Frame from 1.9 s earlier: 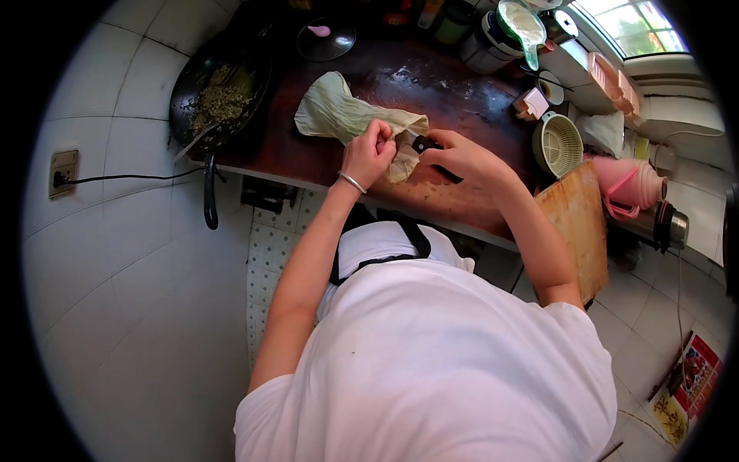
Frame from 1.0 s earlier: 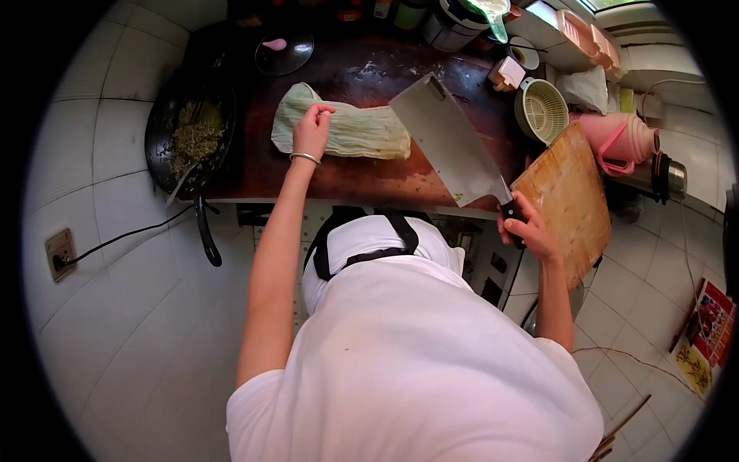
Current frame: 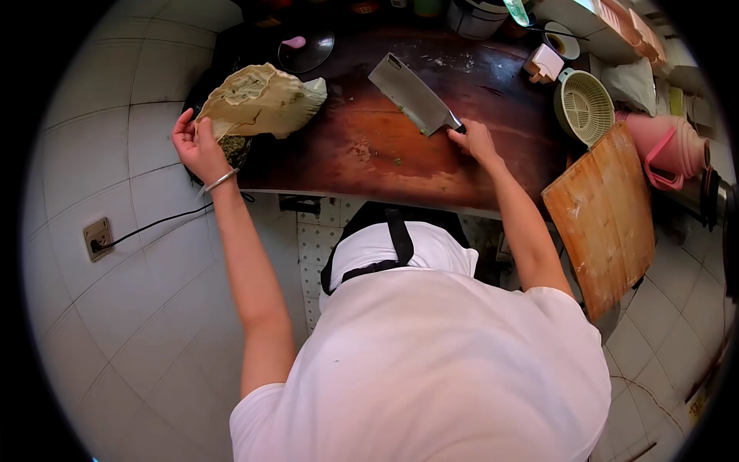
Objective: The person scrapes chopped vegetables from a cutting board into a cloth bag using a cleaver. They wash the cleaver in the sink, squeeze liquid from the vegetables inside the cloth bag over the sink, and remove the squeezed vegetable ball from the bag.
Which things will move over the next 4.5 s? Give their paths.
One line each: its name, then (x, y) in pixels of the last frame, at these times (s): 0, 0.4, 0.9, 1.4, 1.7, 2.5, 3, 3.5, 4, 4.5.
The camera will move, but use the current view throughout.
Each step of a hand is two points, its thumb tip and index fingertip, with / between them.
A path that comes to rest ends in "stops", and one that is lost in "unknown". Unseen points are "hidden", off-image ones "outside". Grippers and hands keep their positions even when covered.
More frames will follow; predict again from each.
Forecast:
steel cleaver with black handle: (418, 99) (401, 131) (494, 187) (456, 217) (415, 186) (441, 189) (457, 210) (462, 218) (438, 187) (409, 253)
beige cloth bag of chopped vegetables: (263, 102) (278, 112) (319, 141) (327, 152) stops
left hand: (207, 116)/(193, 111) (235, 110)/(224, 104) (289, 187)/(283, 174) (370, 214)/(365, 201) (394, 155)/(368, 133) unknown
right hand: (452, 133)/(459, 136) (453, 140)/(452, 132) (495, 234)/(495, 236) (449, 259)/(449, 261) (419, 230)/(424, 232) (435, 233)/(438, 238) (446, 254)/(447, 258) (450, 258)/(450, 262) (443, 251)/(446, 256) (449, 297)/(455, 294)

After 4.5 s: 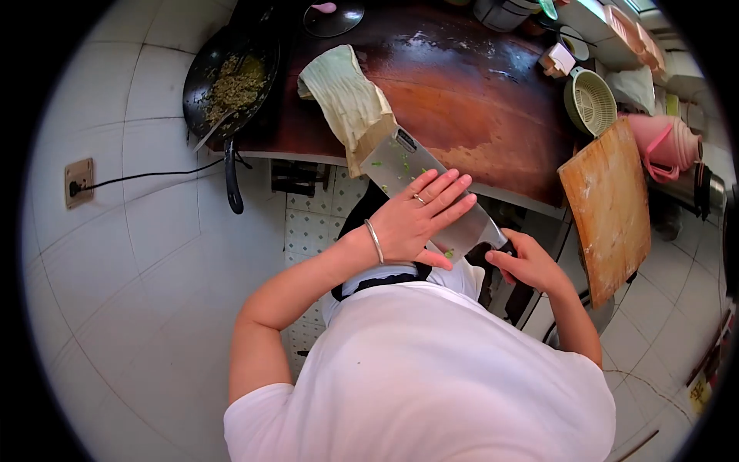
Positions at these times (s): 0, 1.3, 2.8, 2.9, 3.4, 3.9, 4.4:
steel cleaver with black handle: (445, 208) (436, 116) (428, 85) (434, 93) (507, 118) (496, 121) (421, 136)
beige cloth bag of chopped vegetables: (349, 104) (349, 82) (343, 65) (342, 65) (343, 66) (339, 69) (337, 74)
left hand: (449, 268)/(470, 194) (426, 150)/(419, 86) (388, 105)/(364, 69) (381, 99)/(353, 66) (391, 58)/(373, 56) (371, 71)/(361, 52) (353, 44)/(367, 56)
right hand: (488, 254)/(491, 254) (461, 131)/(470, 138) (476, 100)/(474, 112) (494, 114)/(488, 124) (536, 195)/(519, 194) (504, 201)/(497, 213) (466, 208)/(464, 230)

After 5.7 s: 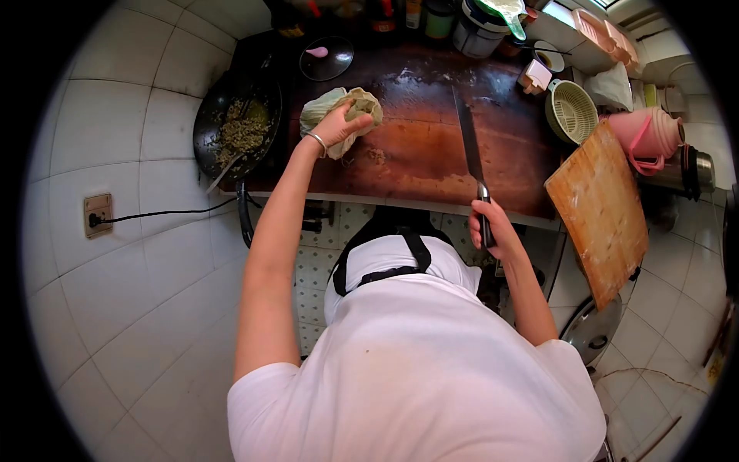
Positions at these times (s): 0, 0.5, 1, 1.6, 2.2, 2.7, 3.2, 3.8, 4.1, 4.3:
steel cleaver with black handle: (471, 148) (466, 134) stops
beige cloth bag of chopped vegetables: (339, 118) (343, 125) (342, 127) (350, 116) (366, 119) (355, 120) (357, 125) (362, 123) (372, 127) (371, 128)
left hand: (370, 124)/(356, 101) (321, 87)/(363, 105) (308, 93)/(360, 102) (292, 102)/(355, 110) (329, 105)/(380, 126) (373, 88)/(423, 109) (382, 102)/(399, 128) (359, 103)/(387, 124) (398, 135)/(372, 117) (397, 139)/(388, 123)
right hand: (480, 201)/(478, 209) (468, 177)/(480, 177) (406, 160)/(403, 138) (363, 136)/(356, 124) (403, 131)/(398, 118) (399, 141)/(392, 135) (406, 146)/(407, 133) (406, 147)/(402, 131) (482, 161)/(483, 154) (467, 184)/(483, 175)

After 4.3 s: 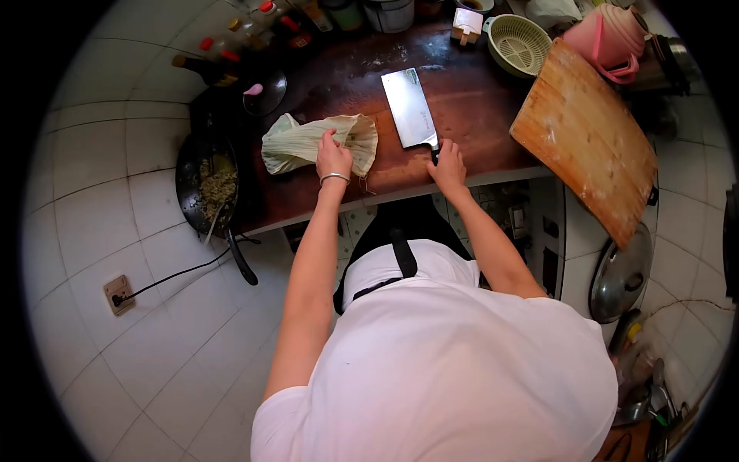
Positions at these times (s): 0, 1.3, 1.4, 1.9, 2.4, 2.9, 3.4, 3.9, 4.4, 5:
steel cleaver with black handle: (411, 114) (496, 379) (500, 411) outside outside outside outside outside outside outside
beige cloth bag of chopped vegetables: (319, 142) outside outside outside outside outside outside outside stops
left hand: (342, 144)/(328, 132) outside outside outside outside outside outside outside outside (556, 452)/(555, 446)
right hand: (431, 160)/(444, 145) (463, 407)/(468, 401) (470, 430)/(475, 425) outside outside outside outside outside outside outside

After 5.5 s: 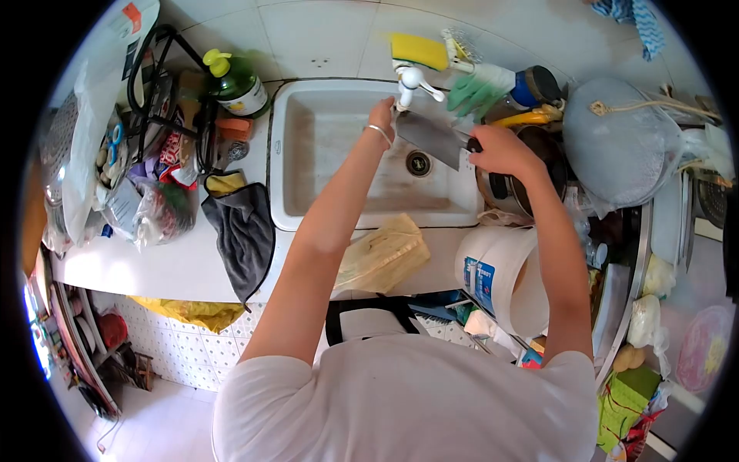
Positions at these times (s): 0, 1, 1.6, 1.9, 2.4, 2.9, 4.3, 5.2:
steel cleaver with black handle: (436, 139) (373, 125) (364, 130) (351, 155) (331, 171) (312, 147) (207, 140) (193, 151)
left hand: (392, 97)/(393, 100) (387, 132)/(393, 133) (378, 138)/(382, 141) (364, 162)/(368, 165) (338, 172)/(354, 174) (334, 219)/(328, 205) (330, 235)/(321, 215) (332, 235)/(321, 212)
right hand: (475, 155)/(478, 147) (384, 114)/(382, 108) (408, 128)/(421, 93) (387, 195)/(389, 155) (358, 197)/(356, 175) (321, 169)/(309, 155) (200, 141)/(190, 135) (192, 149)/(177, 146)

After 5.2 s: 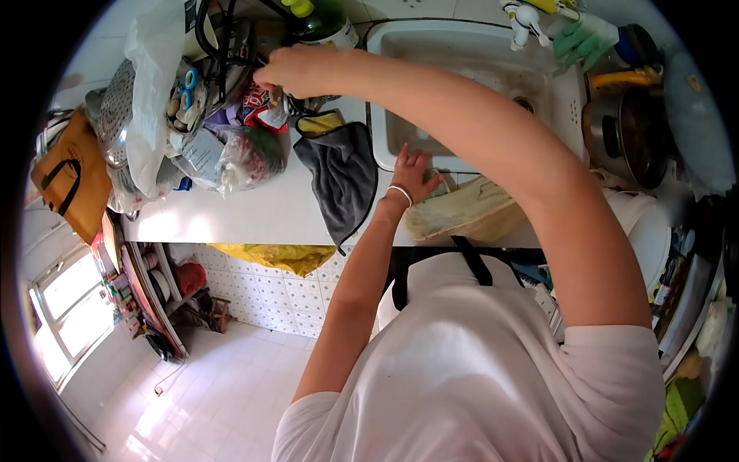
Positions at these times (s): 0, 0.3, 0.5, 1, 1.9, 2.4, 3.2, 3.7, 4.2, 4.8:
steel cleaver with black handle: (281, 92) (285, 79) (292, 81) stops
beige cloth bag of chopped vegetables: (464, 213) (464, 213) (464, 213) (483, 214) (543, 151) (520, 159) (472, 121) (482, 108) (473, 107) (495, 97)
left hand: (440, 177)/(428, 153) (439, 177)/(427, 153) (424, 155)/(421, 144) (488, 180)/(479, 163) (543, 84)/(509, 34) (467, 103)/(526, 138) (487, 110)/(483, 115) (526, 137)/(518, 134) (519, 132)/(517, 128) (534, 113)/(530, 119)
right hand: (284, 84)/(266, 82) (302, 79)/(275, 57) (433, 91)/(419, 73) (521, 190)/(524, 189) (559, 49)/(554, 31) (558, 85)/(549, 92) (557, 144)/(539, 139) (489, 112)/(473, 86) (465, 91)/(472, 90) (520, 63)/(484, 82)

